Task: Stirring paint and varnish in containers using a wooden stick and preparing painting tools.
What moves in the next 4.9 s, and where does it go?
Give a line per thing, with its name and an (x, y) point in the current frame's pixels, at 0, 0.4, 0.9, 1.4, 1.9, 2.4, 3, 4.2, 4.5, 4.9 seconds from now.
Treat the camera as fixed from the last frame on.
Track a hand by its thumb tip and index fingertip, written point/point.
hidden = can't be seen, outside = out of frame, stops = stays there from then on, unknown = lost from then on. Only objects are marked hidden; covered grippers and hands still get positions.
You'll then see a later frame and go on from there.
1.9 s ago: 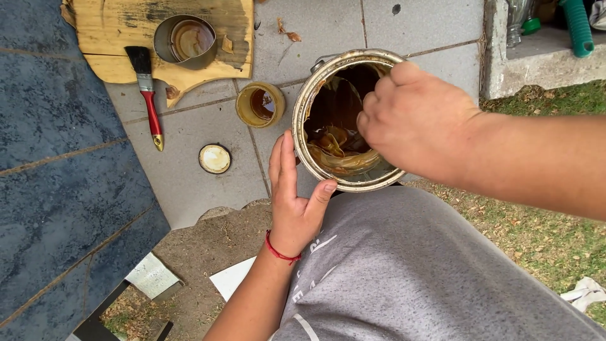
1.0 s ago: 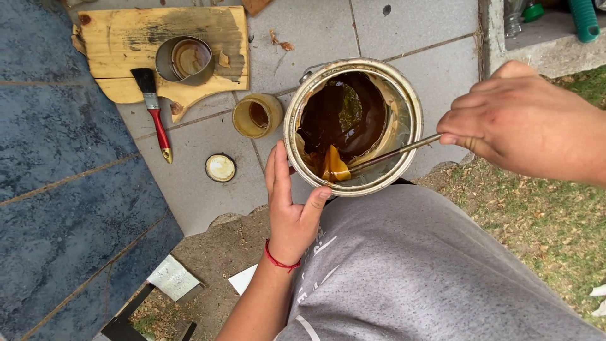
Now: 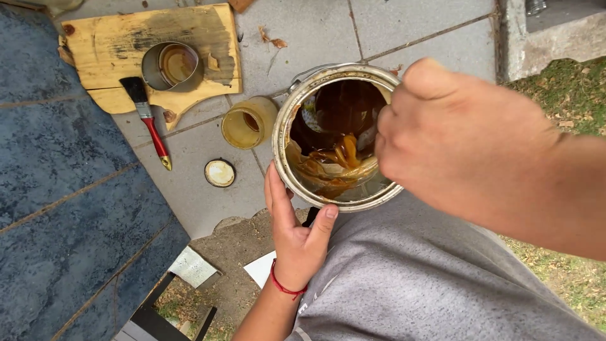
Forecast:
thin wooden stirring stick: (367, 167) (382, 144) (412, 145) (403, 158) (319, 144) (346, 152) (374, 160) (449, 156) (487, 146) (501, 136)
left hand: (331, 207)/(272, 166) (332, 209)/(274, 167) (338, 224)/(276, 168) (321, 215)/(265, 166) (324, 199)/(272, 158) (320, 200)/(272, 156) (319, 199)/(274, 155) (304, 226)/(274, 192) (313, 210)/(294, 174) (281, 226)/(277, 206)
right hand: (427, 133)/(438, 148) (426, 122)/(439, 124) (463, 130)/(450, 129) (486, 138)/(451, 134) (380, 130)/(380, 145) (419, 143)/(440, 154) (451, 141)/(406, 146) (512, 176)/(524, 170) (556, 175)/(571, 166) (564, 182)/(581, 166)

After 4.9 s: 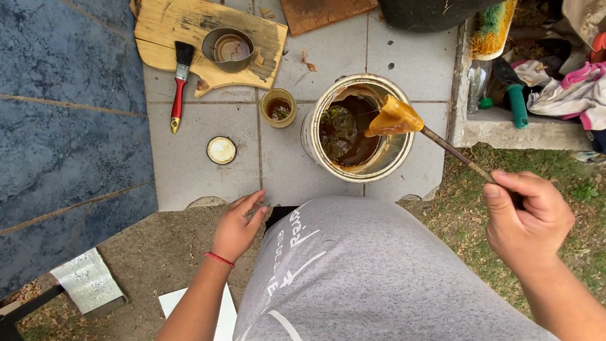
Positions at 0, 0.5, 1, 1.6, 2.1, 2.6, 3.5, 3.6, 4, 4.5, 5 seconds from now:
thin wooden stirring stick: (454, 152) (454, 154) (441, 159) (436, 172) (439, 174) (431, 174) (407, 172) (400, 170) (386, 177) (417, 166) (428, 166)
small varnish-stained glass jar: (278, 108) (278, 108) (278, 108) (275, 112) (258, 112) (254, 94) (255, 112) stops
left hand: (264, 210)/(265, 192) (262, 209)/(264, 194) (199, 109)/(195, 93) (289, 135)/(265, 88) (279, 124)/(244, 83) (274, 111)/(242, 73) (273, 126)/(243, 95) (273, 127)/(243, 93) (270, 136)/(233, 100) (280, 157)/(279, 139) (280, 181)/(284, 186)
right hand: (488, 185)/(497, 176) (482, 189)/(492, 180) (466, 191)/(475, 181) (459, 204)/(470, 196) (460, 207)/(472, 201) (453, 206)/(461, 199) (435, 199)/(438, 190) (427, 197)/(428, 188) (414, 202)/(413, 193) (444, 196)/(450, 186) (462, 197)/(470, 186)

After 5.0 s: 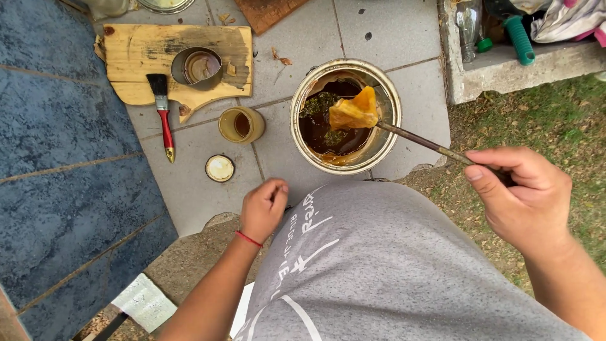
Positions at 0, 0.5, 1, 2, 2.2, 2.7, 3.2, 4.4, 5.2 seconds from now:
thin wooden stirring stick: (424, 143) (442, 141) (435, 140) (395, 148) (390, 142) (377, 165) hidden hidden (377, 152)
left hand: (282, 188)/(287, 192) (264, 224)/(258, 235) (271, 214)/(263, 225) (280, 208)/(273, 219) (281, 208)/(274, 220) (285, 212)/(279, 223) (289, 212)/(283, 223) (289, 202)/(284, 214) (290, 201)/(284, 213)
right hand: (466, 169)/(473, 156) (483, 175)/(493, 162) (472, 175)/(478, 161) (431, 168)/(413, 174) (427, 164)/(411, 171) (432, 180)/(417, 193) (393, 133)/(391, 138) (404, 116)/(405, 130) (433, 129)/(410, 140)

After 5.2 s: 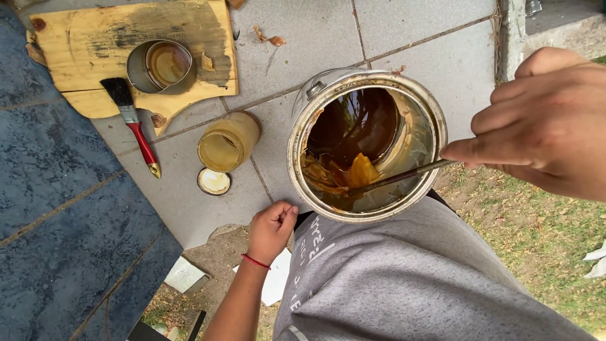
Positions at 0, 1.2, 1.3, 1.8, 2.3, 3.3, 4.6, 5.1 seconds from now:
thin wooden stirring stick: (402, 176) (399, 176) (400, 178) (413, 176) (422, 157) (372, 145) (365, 155) (375, 172)
left hand: (295, 209)/(289, 223) (295, 210)/(289, 223) (294, 210)/(287, 224) (291, 212)/(286, 226) (292, 219)/(288, 233) (296, 227)/(294, 239) (291, 228)/(287, 243) (292, 227)/(288, 240)
right hand: (483, 148)/(449, 165) (471, 167)/(446, 170) (474, 166)/(449, 166) (480, 177)/(452, 164) (496, 166)/(474, 152) (417, 147)/(402, 142) (442, 159)/(440, 169) (451, 169)/(448, 175)

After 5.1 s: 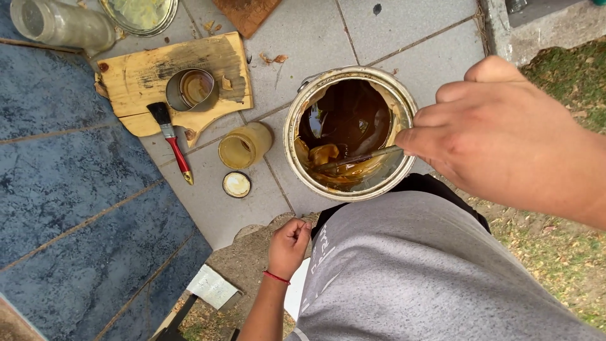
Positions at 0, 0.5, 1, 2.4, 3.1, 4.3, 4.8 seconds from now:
thin wooden stirring stick: (365, 156) (357, 149) (351, 142) (374, 156) (446, 156) (448, 89) (419, 113)
left hand: (308, 224)/(306, 237) (309, 224)/(307, 238) (306, 224)/(302, 238) (298, 221)/(296, 234) (299, 220)/(297, 233) (385, 275)/(392, 277) (391, 279)/(398, 283)
right hand: (428, 147)/(428, 153) (379, 134)/(376, 135) (399, 139)/(395, 145) (422, 165)/(419, 158) (496, 178)/(498, 167) (516, 103)/(510, 90) (479, 117)/(468, 106)

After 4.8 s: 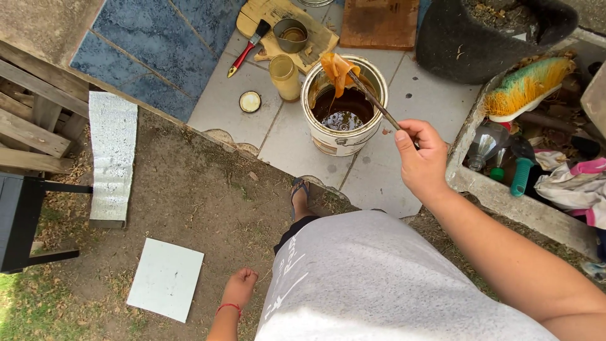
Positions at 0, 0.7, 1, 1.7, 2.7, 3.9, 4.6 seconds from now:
thin wooden stirring stick: (377, 104) (372, 97) (376, 95) (373, 93) (374, 91) (374, 106) (381, 103)
left hand: (255, 274)/(256, 282) (256, 271)/(257, 278) (252, 270)/(254, 277) (256, 263)/(257, 270) (256, 167)/(258, 169) (253, 182)/(252, 185) (252, 184)/(252, 187)
right hand: (399, 132)/(399, 125) (395, 124)/(396, 117) (401, 121)/(401, 116) (396, 120)/(398, 113) (397, 118)/(399, 113) (398, 124)/(399, 122) (405, 123)/(404, 119)

